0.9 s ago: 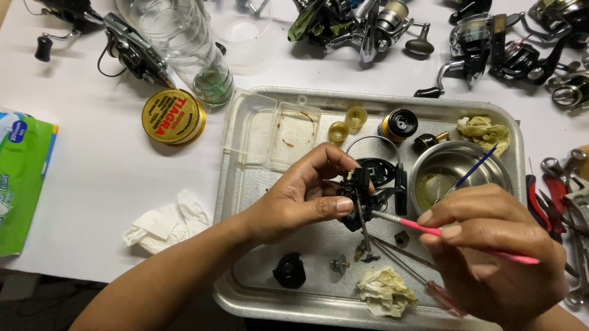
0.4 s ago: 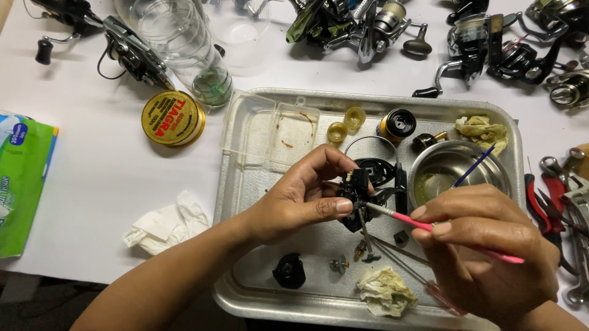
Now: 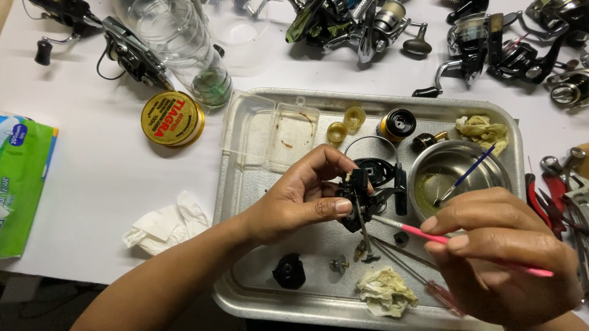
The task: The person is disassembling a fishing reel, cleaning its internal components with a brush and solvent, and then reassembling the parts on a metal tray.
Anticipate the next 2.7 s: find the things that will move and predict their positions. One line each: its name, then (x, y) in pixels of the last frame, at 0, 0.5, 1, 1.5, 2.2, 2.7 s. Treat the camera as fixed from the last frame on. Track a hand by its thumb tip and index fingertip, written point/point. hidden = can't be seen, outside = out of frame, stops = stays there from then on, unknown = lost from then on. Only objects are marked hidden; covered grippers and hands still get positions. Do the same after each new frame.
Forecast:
black fishing reel body with metal shaft: (357, 198) (356, 198) (356, 197) (356, 198) (342, 172) (341, 175)
pink-handled brush: (456, 244) (446, 232) (463, 251) (454, 233) (407, 223) (392, 222)
left hand: (346, 207)/(351, 177) (347, 207)/(351, 177) (346, 206)/(350, 176) (346, 205)/(350, 176) (325, 180)/(319, 151) (329, 190)/(318, 160)
right hand: (436, 240)/(456, 239) (431, 231)/(448, 232) (446, 254)/(462, 249) (438, 233)/(462, 231) (391, 223)/(398, 212) (383, 220)/(390, 215)

